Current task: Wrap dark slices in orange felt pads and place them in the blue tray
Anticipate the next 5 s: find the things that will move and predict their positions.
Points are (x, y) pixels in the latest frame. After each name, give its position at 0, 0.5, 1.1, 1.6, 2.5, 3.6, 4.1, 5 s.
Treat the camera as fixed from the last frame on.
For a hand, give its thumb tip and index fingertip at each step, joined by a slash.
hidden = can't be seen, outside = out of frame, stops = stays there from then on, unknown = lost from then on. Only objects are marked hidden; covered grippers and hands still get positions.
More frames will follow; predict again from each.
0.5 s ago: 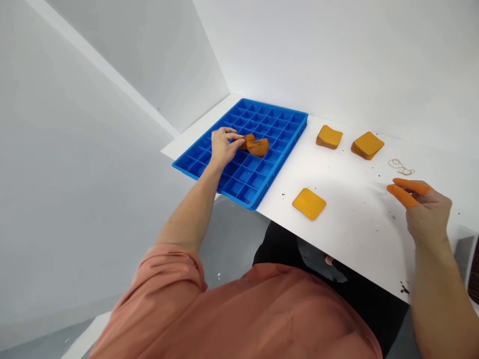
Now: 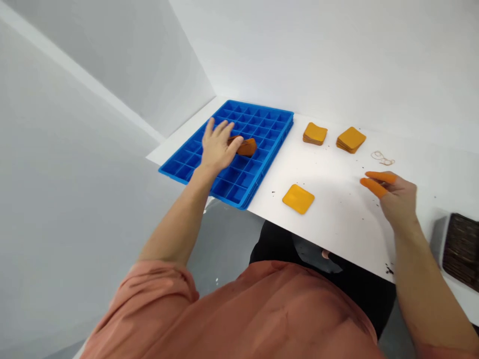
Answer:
orange pouch: (298, 198) (298, 198) (298, 198) (298, 198) (298, 198) (304, 196) (353, 167) (356, 167)
ragged dark slice: outside outside outside outside outside outside (455, 188) (392, 156)
right hand: (360, 181)/(365, 176) (436, 242)/(436, 237) (473, 251)/outside (467, 252)/outside (456, 252)/(465, 244) outside (427, 192)/(433, 199) (380, 167)/(381, 169)

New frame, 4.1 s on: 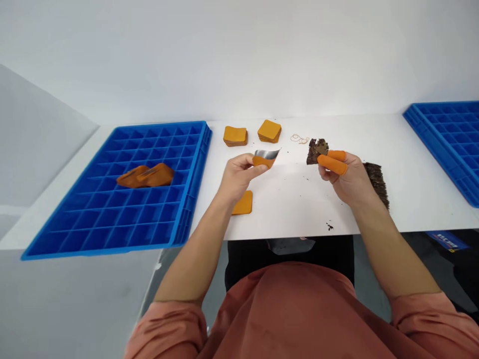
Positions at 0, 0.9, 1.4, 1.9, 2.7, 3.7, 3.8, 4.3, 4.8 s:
orange pouch: (265, 159) (274, 158) (277, 161) (279, 163) stops
ragged dark slice: (317, 152) (286, 143) (279, 151) (280, 150) (277, 144) (281, 151) (282, 155) stops
left hand: (268, 168)/(255, 170) (276, 164)/(268, 167) (276, 165)/(270, 169) (279, 166)/(273, 171) (276, 158)/(271, 161) (272, 159)/(271, 162) (273, 161)/(274, 164) stops
right hand: (314, 160)/(325, 162) (286, 150)/(291, 151) (285, 156)/(282, 151) (287, 155)/(282, 150) (287, 151)/(289, 153) (291, 153)/(292, 140) (289, 155)/(291, 145) (289, 156)/(287, 153) (288, 155)/(286, 154)

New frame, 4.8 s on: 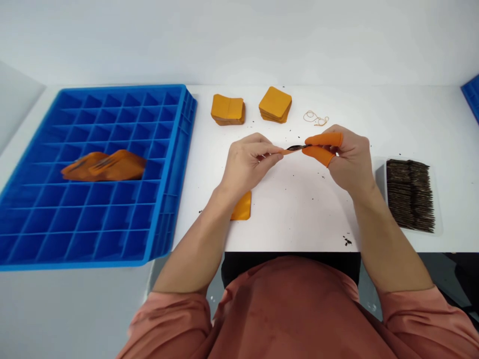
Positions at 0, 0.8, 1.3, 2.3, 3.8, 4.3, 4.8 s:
ragged dark slice: (296, 148) (296, 154) (306, 140) (293, 150) (290, 141) (293, 141) (283, 146)
left hand: (281, 155)/(285, 156) (280, 156)/(281, 160) (277, 154)/(273, 164) (280, 155)/(268, 162) (281, 152)/(279, 154) (276, 147)/(276, 147) (283, 150)/(281, 142)
right hand: (305, 147)/(303, 145) (301, 153)/(298, 151) (313, 144)/(314, 139) (299, 151)/(300, 147) (301, 153)/(301, 141) (300, 147)/(302, 143) (298, 149)/(297, 148)

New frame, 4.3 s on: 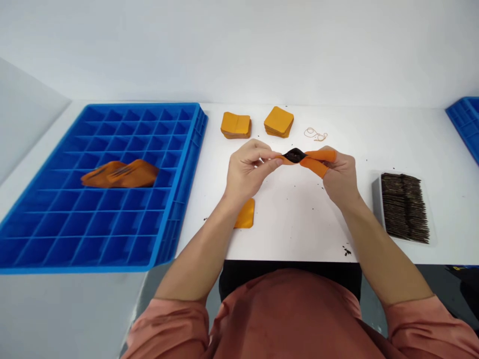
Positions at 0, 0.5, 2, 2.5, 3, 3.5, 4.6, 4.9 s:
orange pouch: (293, 160) (286, 161) (106, 163) (109, 165) (105, 165) (112, 173) hidden hidden
ragged dark slice: (295, 156) (286, 159) hidden hidden hidden hidden hidden hidden
left hand: (279, 160)/(279, 160) (286, 163)/(284, 156) (105, 163)/(98, 166) (110, 164)/(102, 167) (106, 164)/(100, 169) (116, 166)/(122, 166) (93, 157)/(100, 144) (95, 169)/(98, 157)
right hand: (301, 161)/(303, 157) (299, 163)/(298, 162) (303, 170)/(307, 162) (303, 170)/(307, 162) (302, 171)/(305, 164) (302, 171)/(305, 164) (301, 173)/(302, 165) (297, 173)/(297, 167)

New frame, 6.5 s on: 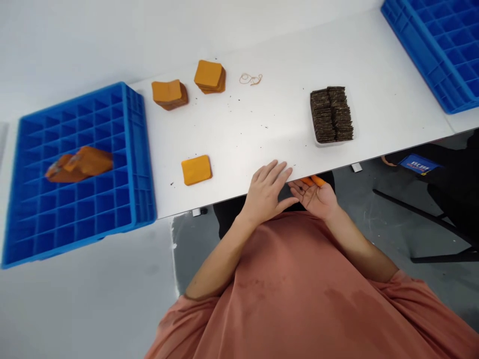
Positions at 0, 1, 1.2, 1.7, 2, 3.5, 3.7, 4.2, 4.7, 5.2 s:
left hand: (298, 201)/(292, 169) (289, 192)/(282, 169) (287, 190)/(282, 169) stops
right hand: (307, 176)/(300, 174) (335, 111)/(337, 107) (327, 118)/(325, 125) (325, 125)/(313, 129) (327, 126)/(319, 131) (327, 115)/(328, 122) (330, 120)/(328, 123) (327, 131)/(326, 124) (339, 103)/(350, 99) (348, 90)/(367, 90)

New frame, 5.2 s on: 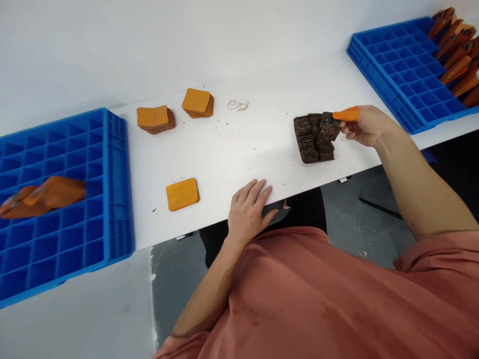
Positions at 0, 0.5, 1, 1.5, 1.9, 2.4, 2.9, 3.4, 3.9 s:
orange pouch: (183, 193) (183, 193) (183, 193) (184, 190) (155, 198) (177, 212) (182, 212) (176, 219) (180, 217)
dark square slice: (329, 118) (337, 107) (327, 158) (289, 181) (263, 185) (183, 212) (203, 204) (200, 201) (202, 206)
left hand: (275, 207)/(271, 188) (202, 209)/(189, 201) (192, 202)/(192, 195) (181, 189)/(188, 193) (177, 197)/(162, 212) (203, 210)/(186, 222) (208, 207)/(205, 212) (195, 216)/(200, 205) (184, 215)/(190, 214)
right hand: (327, 116)/(343, 116) (342, 103)/(352, 113) (325, 165)/(338, 171) (293, 183)/(303, 177) (267, 188)/(277, 176) (188, 210)/(194, 211) (209, 199)/(232, 211) (207, 214)/(207, 211) (211, 202)/(206, 201)

